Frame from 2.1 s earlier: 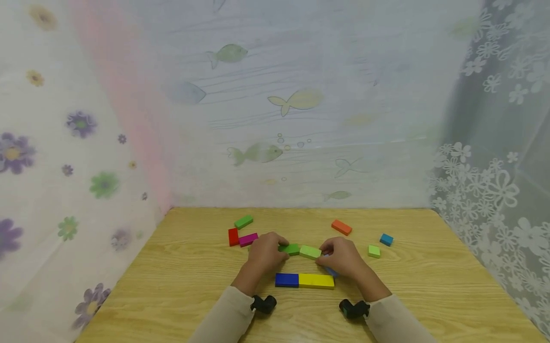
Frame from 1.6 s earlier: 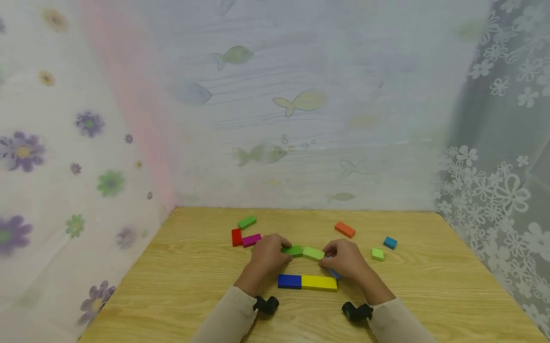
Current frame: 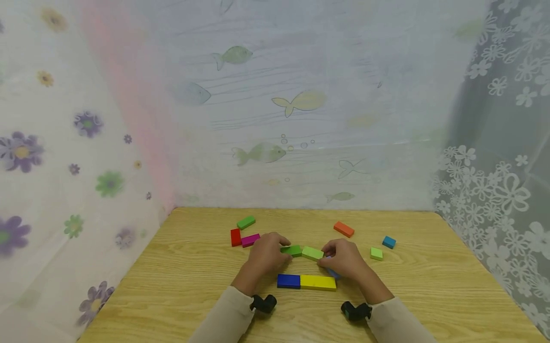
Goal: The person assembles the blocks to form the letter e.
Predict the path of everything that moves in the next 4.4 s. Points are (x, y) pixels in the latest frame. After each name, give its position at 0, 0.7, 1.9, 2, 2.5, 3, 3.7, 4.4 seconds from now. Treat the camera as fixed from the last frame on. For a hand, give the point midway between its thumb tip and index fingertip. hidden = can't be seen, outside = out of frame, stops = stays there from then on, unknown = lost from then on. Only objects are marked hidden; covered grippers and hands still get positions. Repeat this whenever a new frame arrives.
green rectangular block: hidden (266, 244) (263, 245) (262, 244) (254, 244) (249, 246) (248, 243) (257, 249)
small magenta block: hidden hidden (263, 256) (263, 256) (255, 254) stops
left hand: (288, 251) (271, 246) (255, 246) (255, 246) (246, 245) (242, 249) (243, 248) (252, 255)

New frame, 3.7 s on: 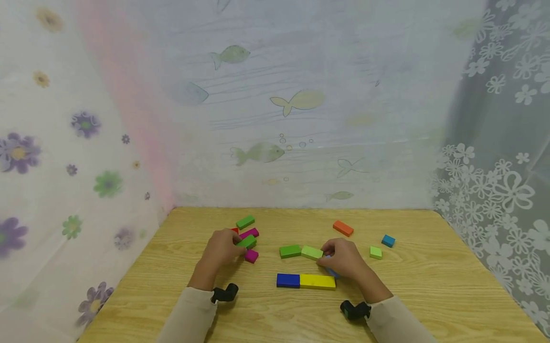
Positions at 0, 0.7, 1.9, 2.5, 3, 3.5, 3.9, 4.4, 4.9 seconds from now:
green rectangular block: (247, 243) (256, 248) (269, 258) (269, 259) stops
left hand: (242, 247) (251, 255) (263, 263) (264, 266) (266, 266) (265, 263) (264, 261) (252, 247) (246, 251)

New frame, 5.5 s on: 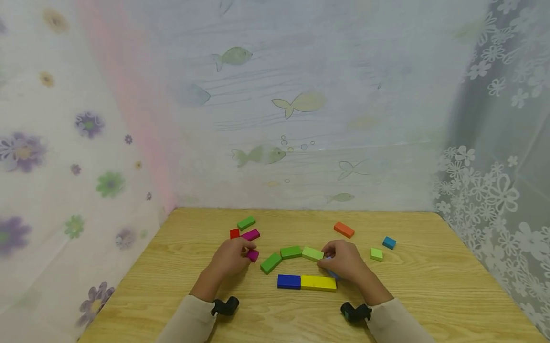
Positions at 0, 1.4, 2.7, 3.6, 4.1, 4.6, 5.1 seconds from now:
small magenta block: (253, 255) (263, 260) (273, 278) stops
left hand: (251, 254) (260, 260) (269, 278) stops

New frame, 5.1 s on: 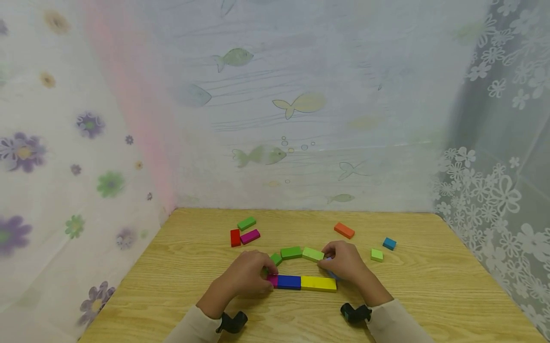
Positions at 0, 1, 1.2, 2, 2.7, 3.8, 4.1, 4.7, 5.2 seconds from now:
green rectangular block: (247, 223) (247, 223) (247, 223) (247, 223) (244, 223) (244, 247) (245, 257) (245, 271) (249, 277)
left hand: (272, 281) (247, 242) (243, 231) (241, 229) (238, 230) (239, 252) (240, 260) (239, 274) (245, 283)

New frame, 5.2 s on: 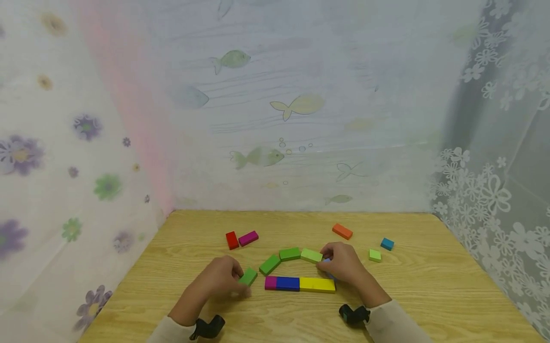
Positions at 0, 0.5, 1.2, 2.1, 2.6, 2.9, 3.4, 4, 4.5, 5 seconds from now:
green rectangular block: (247, 278) (252, 282) (256, 285) stops
left hand: (244, 284) (247, 283) (251, 286) (253, 286) (254, 286) (253, 286) (252, 282) (243, 249) (245, 236) (246, 240)

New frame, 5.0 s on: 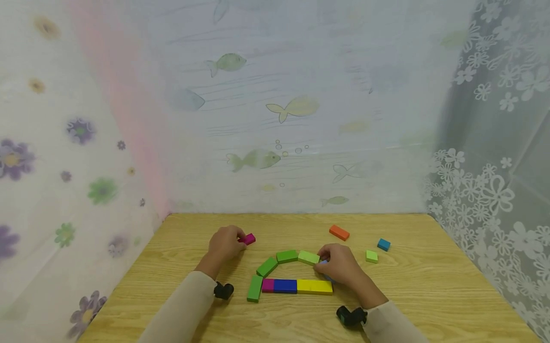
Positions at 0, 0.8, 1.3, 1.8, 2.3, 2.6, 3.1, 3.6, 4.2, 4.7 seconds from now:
long magenta block: (247, 240) (249, 242) (253, 259) (262, 292) (263, 317) (264, 317) (263, 316) (260, 316) (258, 316) hidden
left hand: (243, 243) (244, 245) (247, 263) (256, 291) (256, 314) (258, 306) (246, 302) stops

